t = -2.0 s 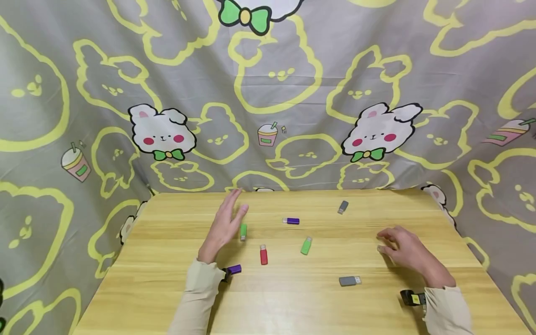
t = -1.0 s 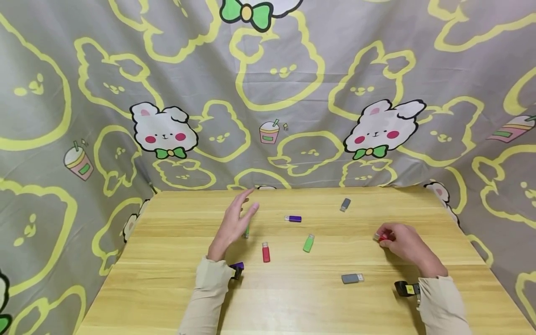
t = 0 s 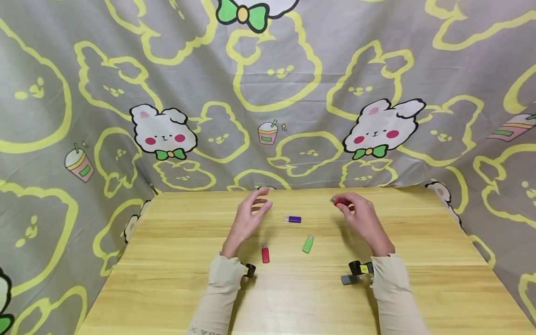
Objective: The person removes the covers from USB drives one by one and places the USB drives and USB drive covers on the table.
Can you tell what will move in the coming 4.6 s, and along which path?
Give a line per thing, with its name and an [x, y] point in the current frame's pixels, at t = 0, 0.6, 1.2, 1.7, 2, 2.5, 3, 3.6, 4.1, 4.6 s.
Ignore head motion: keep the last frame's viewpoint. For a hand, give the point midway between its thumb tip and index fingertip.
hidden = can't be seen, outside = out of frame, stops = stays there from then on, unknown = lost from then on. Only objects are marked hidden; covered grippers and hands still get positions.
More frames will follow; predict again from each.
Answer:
red USB drive: [338, 202] [319, 196] [296, 204] [290, 208] [289, 209] [287, 209] [288, 210] [288, 211] [289, 212] [299, 210]
clear USB cover: [333, 199] [313, 195] [291, 201] [284, 207] [283, 208] [282, 208] [282, 209] [282, 209] [282, 210] [271, 203]
left hand: [271, 197] [281, 201] [283, 205] [284, 206] [284, 207] [283, 206] [284, 207] [284, 206] [283, 207] [270, 201]
right hand: [337, 203] [317, 197] [296, 205] [290, 209] [288, 211] [287, 211] [287, 213] [287, 213] [288, 214] [299, 211]

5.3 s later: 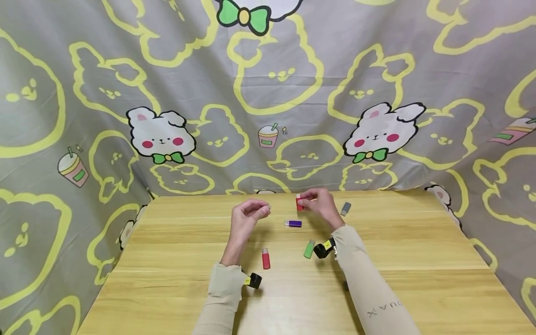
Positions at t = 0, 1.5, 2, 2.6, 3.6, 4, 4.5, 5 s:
clear USB cover: [269, 207] [268, 211] [272, 213] [283, 206] [289, 208] stops
left hand: [268, 207] [268, 211] [272, 212] [284, 205] [290, 209] [286, 202] [272, 198] [264, 200]
right hand: [301, 201] [309, 204] [316, 208] [335, 202] [349, 205] stops

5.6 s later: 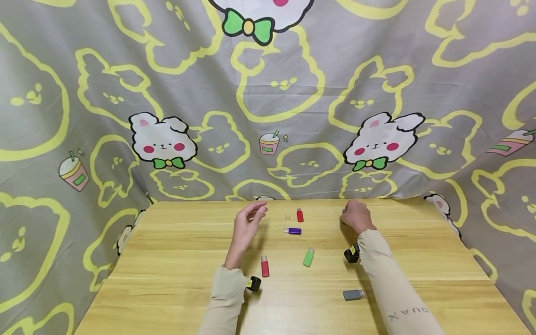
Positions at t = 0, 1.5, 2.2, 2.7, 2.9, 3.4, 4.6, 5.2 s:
gray USB drive: [344, 213] [330, 211] [309, 216] [296, 218] [295, 219] [295, 222] [308, 219] [318, 210]
clear USB cover: hidden [322, 210] [301, 215] [290, 218] [289, 219] [289, 221] [268, 211] [274, 213]
left hand: [266, 206] [271, 209] [281, 215] [290, 217] [289, 219] [290, 219] [267, 210] [275, 215]
right hand: [349, 219] [326, 209] [307, 215] [295, 218] [293, 219] [293, 222] [309, 220] [320, 210]

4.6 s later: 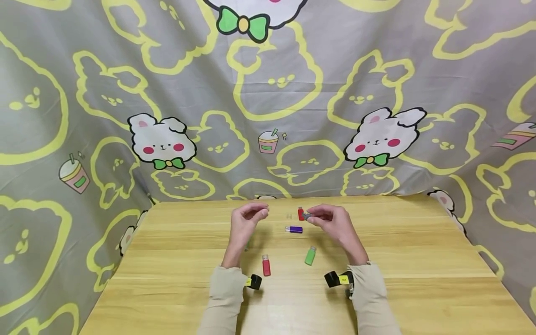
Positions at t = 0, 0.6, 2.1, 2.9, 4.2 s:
gray USB drive: [309, 217] [319, 208] [323, 213] stops
clear USB cover: [268, 210] [275, 212] [277, 216] [294, 216] [314, 214]
left hand: [267, 209] [275, 214] [278, 217] [295, 218] [316, 213]
right hand: [309, 218] [321, 208] [328, 207] [343, 215] [366, 215]

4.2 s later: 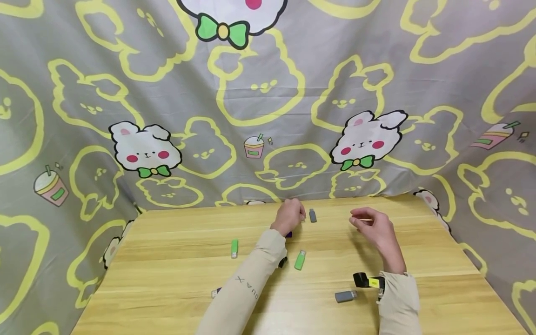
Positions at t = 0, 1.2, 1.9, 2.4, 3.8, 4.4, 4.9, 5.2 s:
green USB drive: [300, 262] [300, 262] [300, 262] [300, 262] [302, 238] [297, 230] [293, 232] [293, 233]
clear USB cover: [302, 253] [302, 253] [302, 253] [302, 253] [298, 230] [290, 224] stops
left hand: [305, 217] [270, 213] [264, 217] [261, 217] [271, 219] [287, 224] stops
right hand: [354, 217] [340, 218] [315, 236] [304, 253] [299, 235] [294, 227] [291, 230] [290, 230]

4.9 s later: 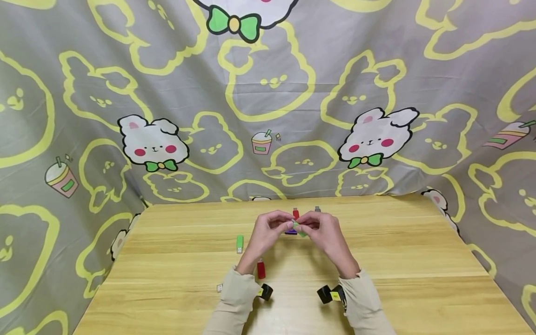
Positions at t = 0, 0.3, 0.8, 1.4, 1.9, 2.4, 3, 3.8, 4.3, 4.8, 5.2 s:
green USB drive: [300, 229] [299, 229] [297, 230] [303, 232] [314, 229] [296, 222] [274, 213] stops
clear USB cover: [294, 222] [293, 223] [290, 224] [283, 219] [274, 218] [267, 216] [260, 214] stops
left hand: [294, 222] [294, 223] [292, 224] [285, 220] [273, 218] [267, 217] [260, 214] stops
right hand: [297, 226] [297, 227] [295, 228] [301, 230] [311, 228] [296, 220] [275, 208] [276, 211] [275, 210] [284, 214] [306, 224]

